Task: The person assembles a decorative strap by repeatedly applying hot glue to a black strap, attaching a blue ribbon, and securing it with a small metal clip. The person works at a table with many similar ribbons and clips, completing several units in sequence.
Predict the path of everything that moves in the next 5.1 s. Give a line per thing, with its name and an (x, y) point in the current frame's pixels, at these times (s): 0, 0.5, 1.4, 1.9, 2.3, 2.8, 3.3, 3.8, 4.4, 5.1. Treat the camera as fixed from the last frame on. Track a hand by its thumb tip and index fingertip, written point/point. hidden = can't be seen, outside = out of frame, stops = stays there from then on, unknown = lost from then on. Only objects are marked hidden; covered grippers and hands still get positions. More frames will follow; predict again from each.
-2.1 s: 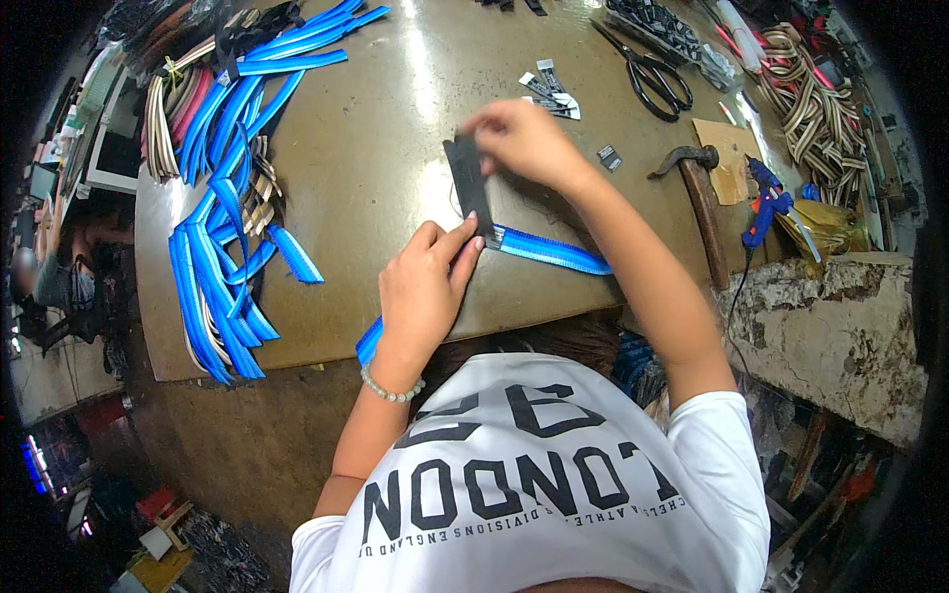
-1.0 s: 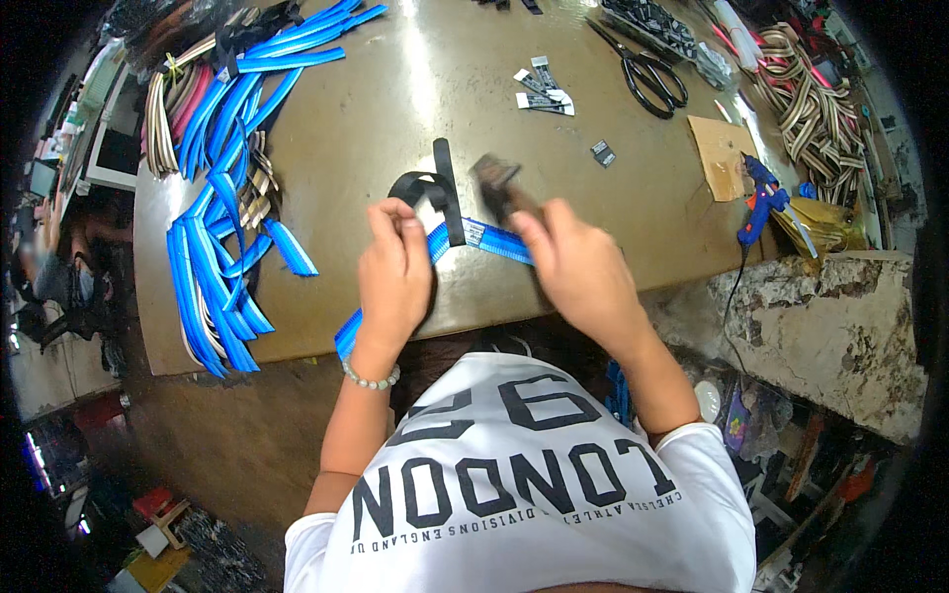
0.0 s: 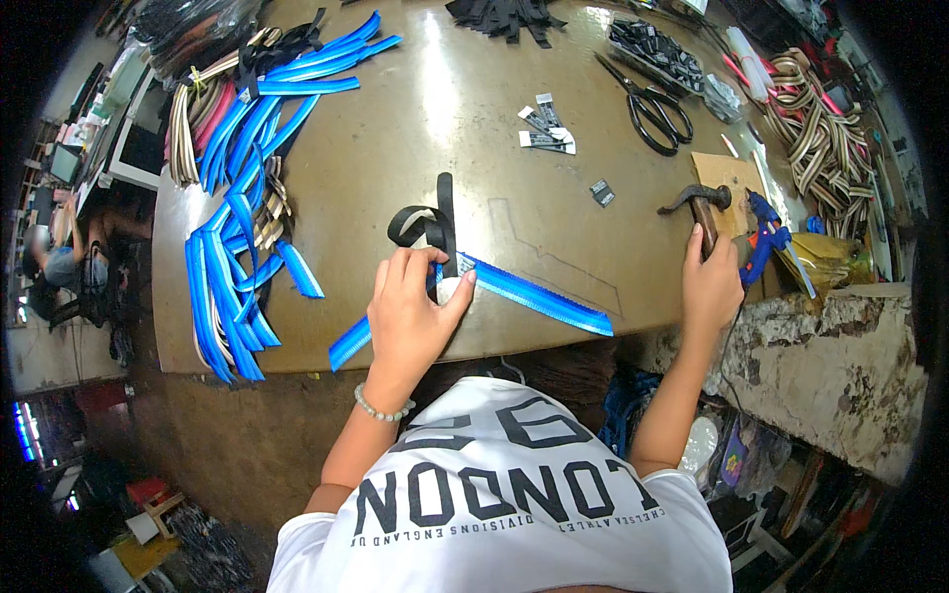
blue ribbon with attached black strap: (451, 262) (455, 255) (474, 245) (468, 154) (231, 106) hidden hidden hidden hidden hidden
blue hot glue gun: (767, 233) (767, 233) (767, 233) (767, 233) (767, 233) (767, 233) (767, 233) (767, 233) (767, 233) (511, 218)
left hand: (465, 279)/(441, 261) (447, 264)/(442, 250) (440, 269)/(441, 248) (418, 142)/(433, 122) (217, 99)/(215, 82) (509, 18)/(487, 12) (426, 321)/(424, 324) (474, 333)/(459, 332) (476, 318)/(472, 277) (479, 324)/(476, 280)
right hand: (698, 229)/(716, 247) (699, 228)/(717, 246) (700, 227)/(719, 243) (702, 231)/(722, 246) (700, 236)/(720, 249) (701, 236)/(722, 239) (431, 252)/(419, 257) (450, 90)/(466, 82) (782, 267)/(796, 276) (539, 237)/(559, 192)

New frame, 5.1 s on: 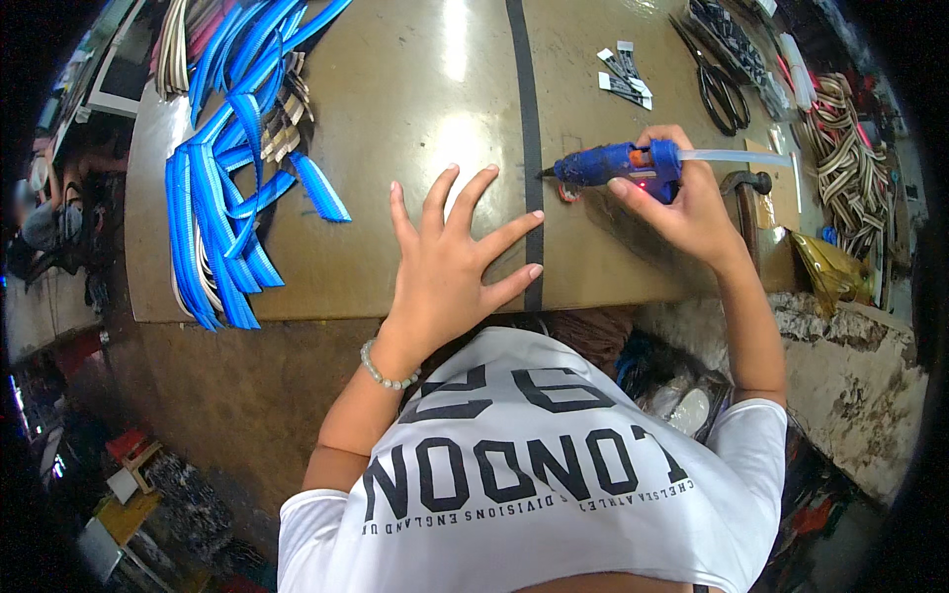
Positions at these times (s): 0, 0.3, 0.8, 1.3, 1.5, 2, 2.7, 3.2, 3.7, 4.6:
blue hot glue gun: (623, 165) (616, 144) (785, 153) (817, 241) stops
black strap: (531, 136) (531, 136) (531, 136) (531, 136) (531, 136) (531, 136) (531, 195) (525, 167) (529, 169) (543, 152)
V-shaped blue ribbon: hidden hidden hidden (236, 106) (197, 83) (556, 159) (552, 133) (689, 124) (566, 150) (539, 160)
left hand: (528, 272)/(533, 222) (528, 272)/(533, 222) (518, 255)/(518, 194) (247, 100)/(227, 107) (226, 87)/(214, 84) (529, 162)/(510, 153) (523, 315)/(531, 202) (527, 240)/(519, 116) (518, 328)/(531, 297) (528, 311)/(532, 278)
right hand: (617, 188)/(640, 146) (606, 162)/(626, 120) (767, 171)/(780, 155) (777, 236)/(772, 246) (784, 211)/(783, 190) (563, 159)/(562, 144) (565, 141)/(569, 126) (694, 150)/(696, 115) (573, 146)/(570, 117) (547, 161)/(549, 149)

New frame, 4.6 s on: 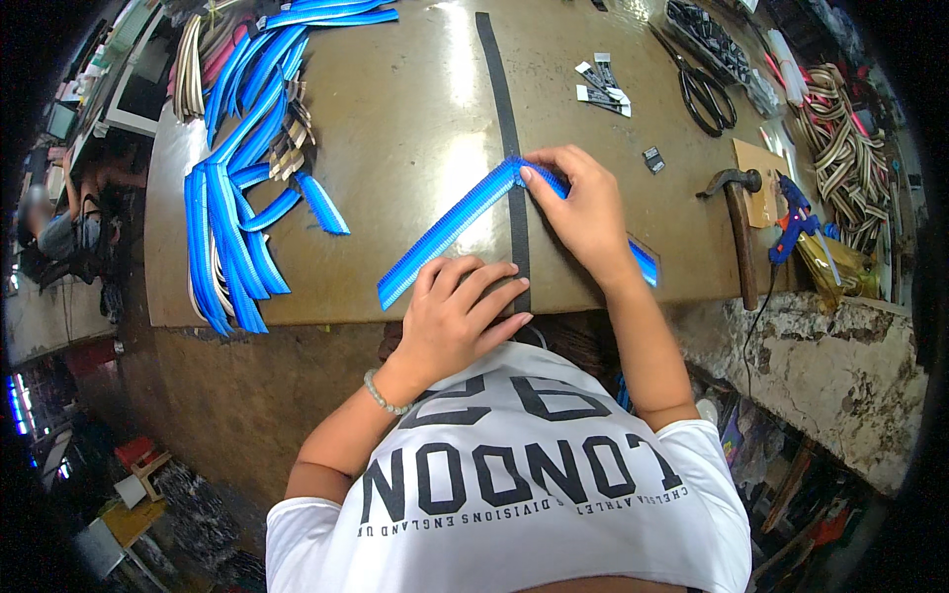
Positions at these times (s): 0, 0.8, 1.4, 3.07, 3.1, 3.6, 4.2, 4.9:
blue hot glue gun: (795, 218) (795, 218) (754, 136) (796, 228) stops
black strap: (515, 169) (515, 169) (515, 169) (515, 169) (515, 169) (515, 169) (515, 169) (518, 199)
V-shaped blue ribbon: (515, 170) (517, 175) (521, 181) (521, 181) (521, 181) (521, 181) (520, 223) (523, 220)
small grey clip tag: (654, 160) (654, 160) (654, 160) (654, 160) (654, 160) (655, 160) (527, 226) (526, 227)
left hand: (518, 318)/(519, 285) (489, 204)/(499, 181) (490, 205)/(486, 175) (489, 207)/(487, 181) (488, 207)/(487, 182) (487, 223)/(484, 198) (483, 270)/(488, 237) (497, 257)/(502, 240)
right hand: (530, 174)/(533, 163) (614, 201)/(628, 181) (755, 156)/(758, 141) (697, 167)/(694, 149) (679, 163)/(673, 143) (666, 163)/(672, 154) (533, 228)/(535, 218) (532, 228)/(532, 212)

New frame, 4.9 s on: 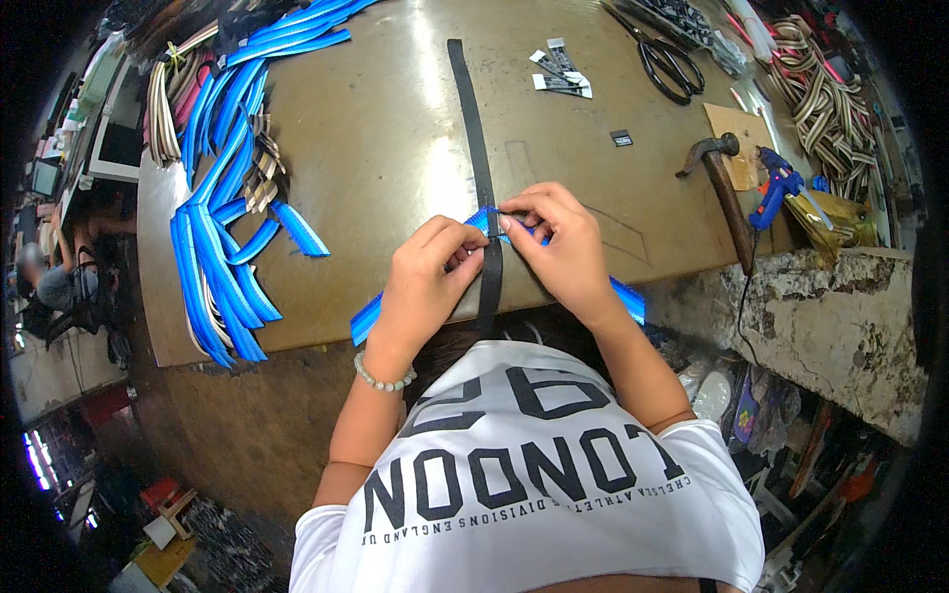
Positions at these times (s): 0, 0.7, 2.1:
black strap: (486, 197) (492, 204) (481, 176)
left hand: (476, 257)/(479, 240) (488, 237)/(465, 217) (468, 250)/(471, 226)
right hand: (507, 224)/(505, 208) (487, 196)/(477, 180) (712, 175)/(728, 169)

